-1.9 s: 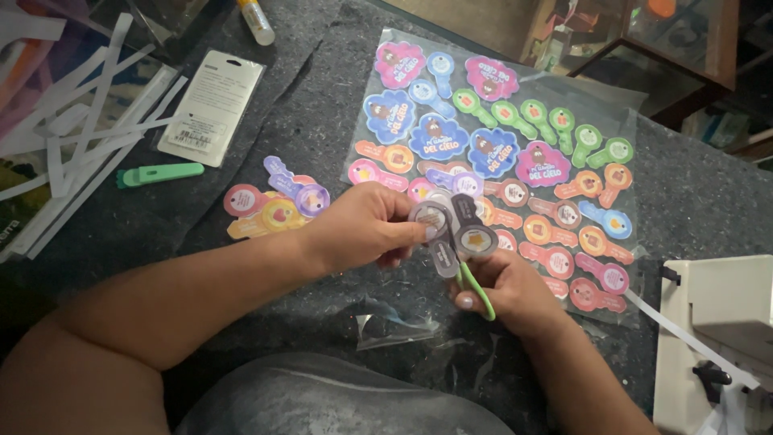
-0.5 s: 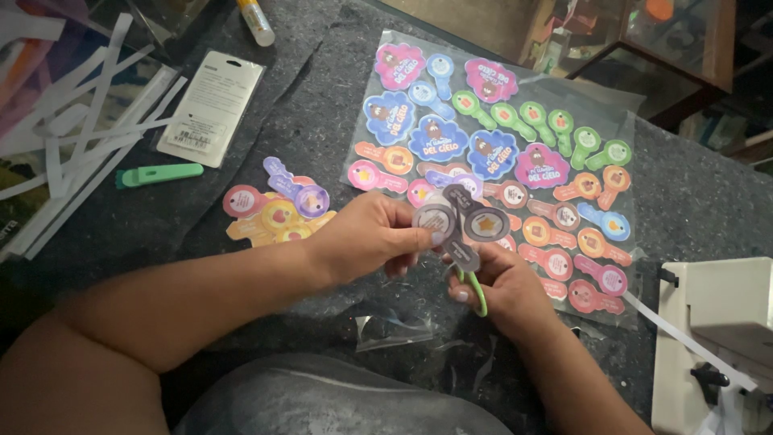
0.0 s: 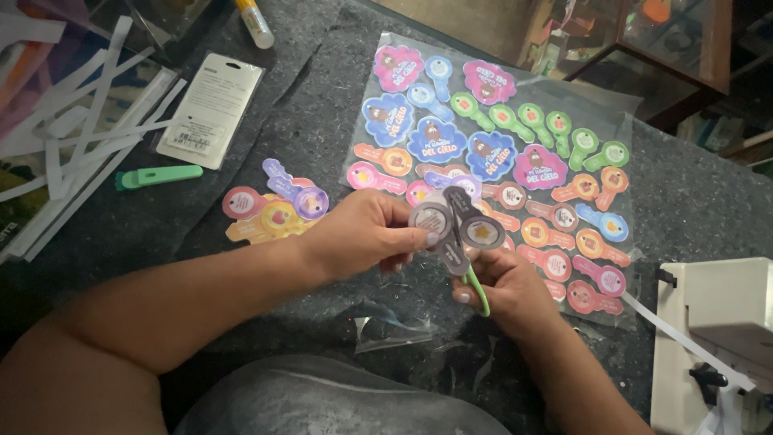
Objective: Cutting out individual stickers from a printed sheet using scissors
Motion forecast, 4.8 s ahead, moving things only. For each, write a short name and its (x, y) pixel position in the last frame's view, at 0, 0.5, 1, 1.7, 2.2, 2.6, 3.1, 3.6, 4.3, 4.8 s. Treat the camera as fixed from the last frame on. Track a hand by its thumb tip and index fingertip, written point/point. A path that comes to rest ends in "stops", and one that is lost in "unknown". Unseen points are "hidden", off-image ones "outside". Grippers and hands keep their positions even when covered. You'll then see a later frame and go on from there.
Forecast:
green-handled scissors: (469, 273) (467, 266) (467, 264) (463, 260) (460, 257) (461, 260) (466, 261) stops
grey key-shaped sticker with text: (438, 231) (435, 229) (431, 227) (427, 232) (434, 244) (429, 245) (426, 243) (424, 240) stops
grey key-shaped sticker with star: (476, 226) (473, 228) (469, 233) (463, 230) (467, 226) (462, 236) hidden hidden hidden hidden
left hand: (430, 241)/(426, 248) (427, 238)/(426, 243) (419, 234)/(416, 241) (419, 237)/(414, 247) (425, 251)/(424, 258) (421, 252)/(418, 258) (418, 250)/(416, 256) (417, 249)/(414, 254) (409, 245)/(406, 248) (407, 247)/(401, 250)
right hand: (454, 295)/(458, 271) (452, 294)/(454, 271) (457, 298)/(458, 270) (466, 300)/(443, 250) (456, 295)/(448, 225) (458, 300)/(457, 220) (462, 302)/(458, 229) (463, 300)/(458, 232) (465, 300)/(458, 237) (461, 303)/(452, 242)

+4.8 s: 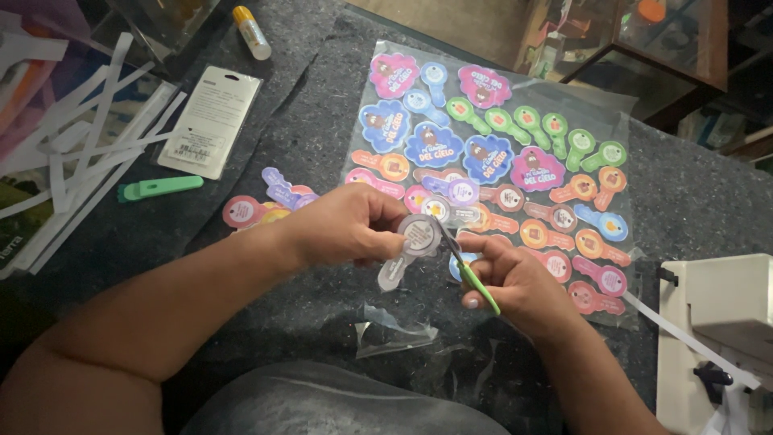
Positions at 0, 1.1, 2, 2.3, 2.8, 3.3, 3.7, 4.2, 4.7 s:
green-handled scissors: (464, 266) (492, 228) (528, 216) (534, 215) (527, 224) (466, 243) (469, 241) (470, 244) (467, 252)
grey key-shaped sticker with text: (414, 243) hidden (358, 218) stops
grey key-shaped sticker with star: hidden (407, 252) (442, 225) (455, 216) (464, 182) (442, 176) (439, 189) (440, 184) (442, 178)
left hand: (403, 250)/(396, 253) (383, 205)/(367, 204) (451, 257)/(452, 246) (455, 222)/(456, 217) (467, 221)/(465, 222) (457, 211)/(458, 209) (472, 217)/(469, 218) (468, 216)/(463, 215) (466, 217)/(462, 213)
right hand: (459, 305)/(449, 245) (481, 254)/(477, 226) (490, 243)/(523, 193) (495, 232)/(529, 194) (496, 235)/(519, 203) (445, 267)/(451, 230) (447, 265)/(449, 236) (449, 268)/(449, 244) (445, 274)/(442, 245)

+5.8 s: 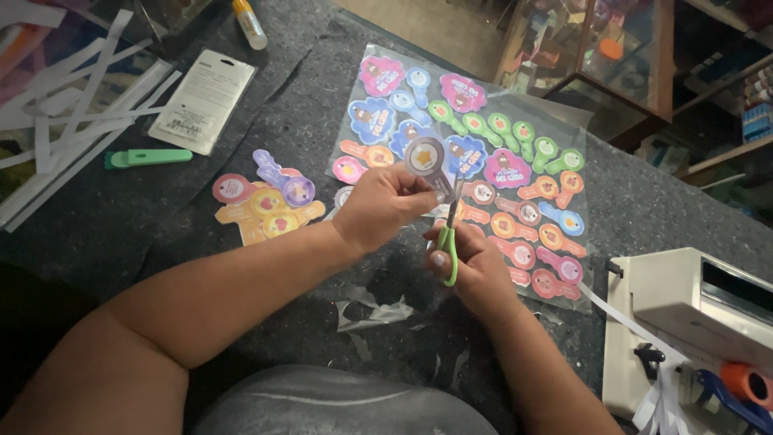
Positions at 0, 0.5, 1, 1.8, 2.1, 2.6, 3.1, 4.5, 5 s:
grey key-shaped sticker with star: (428, 162) (429, 157) (430, 157) (432, 161) (431, 162) (432, 166) (428, 170) (443, 193) (445, 196)
left hand: (438, 196)/(438, 196) (433, 195)/(432, 193) (430, 198)/(430, 195) (430, 205)/(432, 200) (430, 205)/(434, 200) (435, 208)/(441, 202) (434, 172)/(424, 180) (448, 192)/(435, 200) (447, 198)/(436, 205)

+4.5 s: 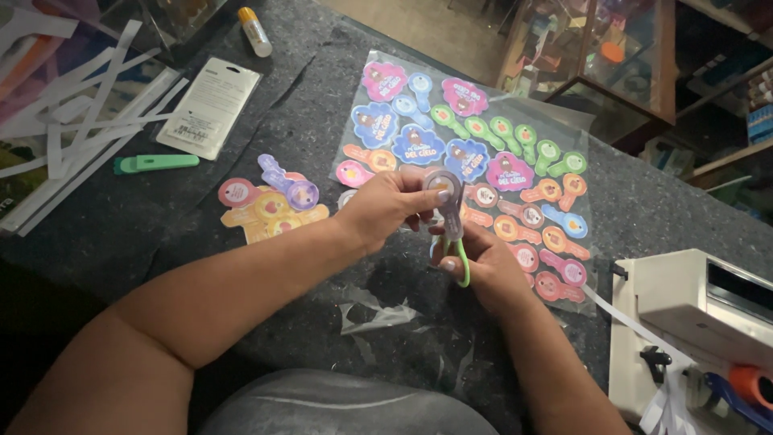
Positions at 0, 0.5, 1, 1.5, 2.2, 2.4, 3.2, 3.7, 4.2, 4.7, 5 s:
left hand: (449, 195)/(436, 203) (448, 201)/(438, 208) (448, 203)/(434, 209) (448, 199)/(435, 209) (442, 197)/(431, 203) (445, 200)/(432, 206) (445, 198)/(431, 204) (444, 205)/(429, 207) (443, 205)/(431, 204) (433, 200)/(427, 198) (433, 198)/(425, 197)
right hand: (437, 261)/(436, 228) (441, 264)/(441, 230) (450, 264)/(437, 235) (436, 259)/(438, 229) (436, 251)/(439, 231) (436, 250)/(438, 227) (437, 246)/(438, 231) (439, 249)/(440, 229) (438, 248)/(441, 236) (445, 250)/(444, 232) (446, 248)/(444, 232)

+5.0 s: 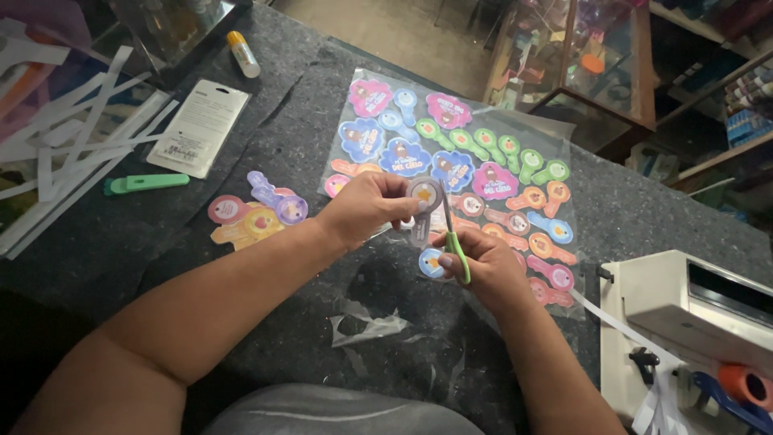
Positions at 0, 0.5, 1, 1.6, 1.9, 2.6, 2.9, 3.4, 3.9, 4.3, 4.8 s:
green-handled scissors: (452, 238) (451, 238) (448, 236) (450, 237) (453, 236) (453, 239) (463, 231) (478, 223) (485, 223) (501, 217) (495, 219)
grey key-shaped sticker with star: (423, 201) (418, 197) (421, 208) (420, 204) (419, 203) (416, 198) (418, 201) (439, 236) (448, 222) (442, 229) (434, 208)
left hand: (422, 209)/(414, 209) (416, 202)/(412, 202) (422, 212)/(418, 209) (420, 212)/(417, 210) (420, 210)/(416, 207) (412, 204)/(408, 200) (414, 209)/(409, 204) (432, 226)/(431, 219) (436, 225)/(438, 224) (434, 229)/(434, 231) (424, 210)/(426, 215)
right hand: (437, 257)/(435, 242) (435, 258)/(432, 241) (435, 259)/(431, 235) (435, 259)/(431, 240) (436, 258)/(434, 239) (437, 261)/(435, 243) (446, 251)/(447, 232) (446, 241)/(473, 203) (446, 237)/(483, 204) (465, 227)/(501, 199) (463, 234)/(489, 204)

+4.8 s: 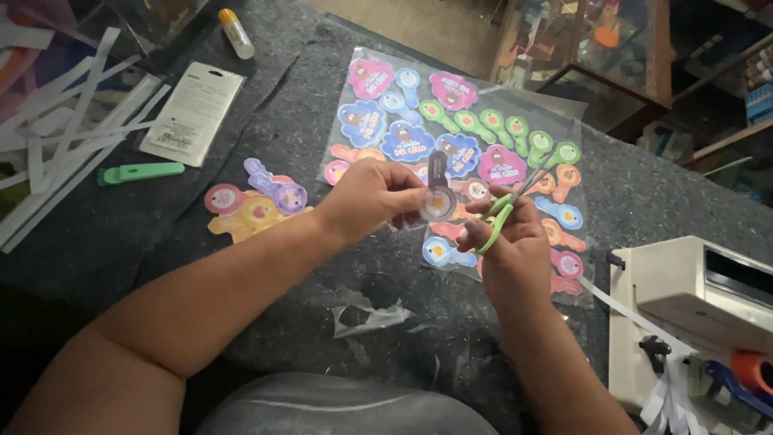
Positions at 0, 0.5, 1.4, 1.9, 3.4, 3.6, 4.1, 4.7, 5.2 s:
green-handled scissors: (502, 207) (486, 209) (555, 234) (530, 214) (515, 213) (515, 214) (565, 209) (533, 209) (549, 211)
grey key-shaped sticker with text: (338, 206) (338, 206) (338, 206) (344, 210) (290, 196) stops
grey key-shaped sticker with star: (437, 196) (428, 192) (316, 155) (265, 179) stops
joined purple and grey sticker pair: (439, 189) (439, 189) (439, 189) (439, 189) (473, 210) (482, 203) (519, 194) (491, 173) (449, 151)
left hand: (427, 199)/(429, 203) (421, 195)/(427, 179) (307, 134)/(321, 143) (348, 225)/(333, 195) (443, 235)/(441, 231) (453, 246)/(456, 238) (453, 222)/(434, 227) (452, 202)/(454, 195) (452, 195)/(455, 205)
right hand: (468, 223)/(496, 191) (462, 222)/(480, 198) (534, 236)/(534, 208) (507, 220)/(514, 201) (484, 222)/(509, 198) (487, 223)/(516, 200) (531, 209)/(589, 181) (491, 225)/(536, 187) (513, 220)/(548, 192)

